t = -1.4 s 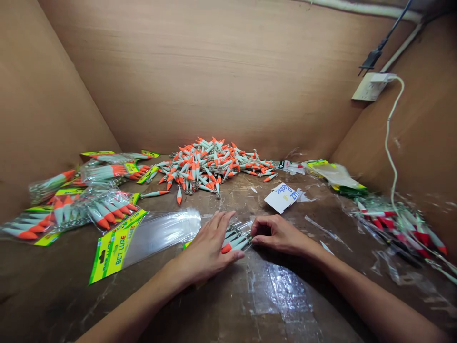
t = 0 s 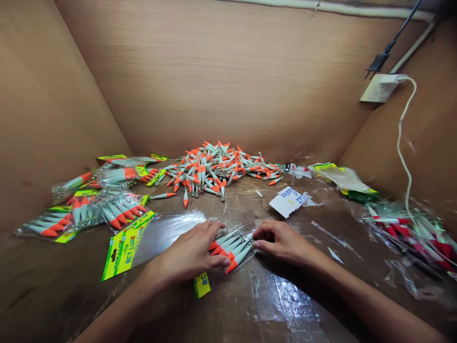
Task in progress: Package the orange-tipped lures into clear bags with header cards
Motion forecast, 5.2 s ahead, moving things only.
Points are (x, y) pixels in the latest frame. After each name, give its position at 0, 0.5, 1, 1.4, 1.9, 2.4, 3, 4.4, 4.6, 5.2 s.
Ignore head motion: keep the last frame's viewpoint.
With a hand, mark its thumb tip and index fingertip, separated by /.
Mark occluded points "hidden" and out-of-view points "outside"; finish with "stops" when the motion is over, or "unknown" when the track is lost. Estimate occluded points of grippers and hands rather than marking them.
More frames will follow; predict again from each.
clear bag of orange-tipped lures with yellow header card: (227, 254) (230, 248) (241, 236) (237, 240) (236, 243) (235, 245) (234, 250) (236, 241) (241, 243) (250, 262)
left hand: (227, 260)/(227, 228) (238, 242)/(231, 230) unknown
right hand: (256, 244)/(253, 239) (260, 221)/(262, 209) (250, 230)/(248, 232) (249, 228)/(250, 235) (249, 228)/(249, 237) (250, 226)/(244, 221) (250, 229)/(248, 230) (244, 229)/(245, 228) (247, 227)/(251, 228) (248, 244)/(245, 242)

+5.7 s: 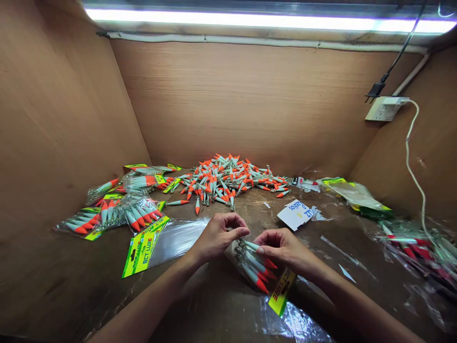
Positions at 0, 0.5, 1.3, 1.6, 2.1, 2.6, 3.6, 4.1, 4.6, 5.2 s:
clear bag of orange-tipped lures with yellow header card: (260, 269) (259, 269) (263, 258) (263, 256) (264, 261) (263, 260) (264, 263) stops
left hand: (250, 230)/(247, 233) (247, 228)/(244, 230) (244, 242)/(243, 237) (247, 238)/(247, 239) (248, 237)/(250, 238) (249, 237)/(250, 237) (255, 241)/(258, 237) stops
right hand: (258, 249)/(256, 249) (258, 249)/(252, 244) (260, 239)/(257, 237) (260, 238)/(257, 236) (260, 243)/(256, 240) (259, 238)/(256, 238) (258, 240)/(255, 239) (258, 239)/(256, 239) (260, 240)/(257, 237) (263, 240)/(260, 240)

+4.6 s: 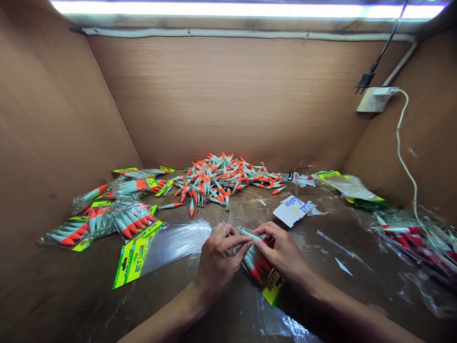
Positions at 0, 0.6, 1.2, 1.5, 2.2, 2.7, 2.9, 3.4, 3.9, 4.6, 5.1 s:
clear bag of orange-tipped lures with yellow header card: (258, 264) (258, 266) (253, 263) (255, 257) (247, 253) (248, 255) (246, 253) (248, 252) (248, 245) (244, 244) (244, 243)
left hand: (249, 242)/(254, 239) (247, 242)/(253, 241) (243, 233)/(245, 234) (237, 227)/(227, 213) (258, 250)/(254, 246) (260, 249)/(256, 248) (257, 245)/(252, 242) (255, 248)/(250, 230) (253, 241)/(251, 241) (254, 241)/(249, 238) (254, 242)/(249, 237)
right hand: (255, 240)/(252, 237) (258, 241)/(255, 240) (254, 240)/(252, 239) (257, 234)/(257, 233) (259, 228)/(257, 216) (263, 222)/(260, 226) (253, 239)/(252, 227) (257, 239)/(257, 242) stops

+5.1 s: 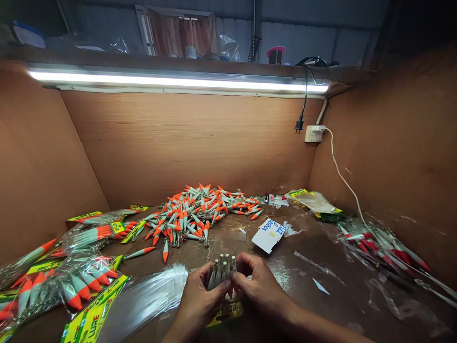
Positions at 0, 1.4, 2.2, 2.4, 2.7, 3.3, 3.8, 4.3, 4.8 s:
left hand: (233, 281)/(229, 276) (233, 281)/(231, 273) (227, 277)/(230, 272) (227, 279)/(227, 279) (229, 280)/(229, 273) (229, 278)/(227, 280) (232, 283)/(228, 281) (230, 282)/(228, 285) (226, 279)/(222, 284)
right hand: (236, 276)/(236, 278) (235, 272)/(235, 274) (231, 276)/(230, 275) (232, 277)/(235, 275) (232, 278)/(238, 276) (224, 289)/(227, 284) (227, 285)/(235, 282) (228, 280)/(234, 282) (233, 288)/(231, 287)

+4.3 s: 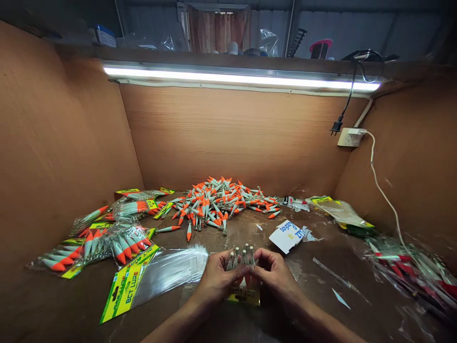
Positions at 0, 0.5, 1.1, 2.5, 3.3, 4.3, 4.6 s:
clear bag of orange-tipped lures with yellow header card: (243, 272) (240, 273) (239, 272) (247, 286) (250, 284) (256, 289) (256, 287)
left hand: (250, 268)/(247, 271) (245, 265)/(241, 269) (240, 269)/(238, 274) (252, 275)/(255, 280) (248, 268)/(244, 273) (253, 281)/(254, 274) (259, 302)/(263, 285)
right hand: (247, 266)/(251, 269) (250, 275)/(248, 274) (246, 271)/(246, 272) (261, 246)/(258, 248) (264, 239)/(260, 251) (263, 251)/(264, 256) (264, 250)/(265, 256)

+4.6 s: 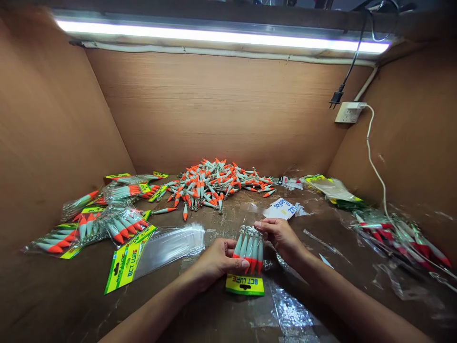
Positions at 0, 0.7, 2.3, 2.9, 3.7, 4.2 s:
clear bag of orange-tipped lures with yellow header card: (248, 256) (251, 257) (240, 269) (240, 269) (241, 284) (242, 284)
left hand: (251, 268)/(255, 255) (247, 257)/(247, 252) (229, 229)/(234, 221) (232, 228)/(235, 222) (239, 240)/(242, 243) (242, 251)/(242, 243)
right hand: (256, 224)/(258, 230) (257, 224)/(262, 232) (288, 183)/(288, 189) (325, 174)/(314, 173) (246, 242)/(246, 245) (248, 246)/(250, 249)

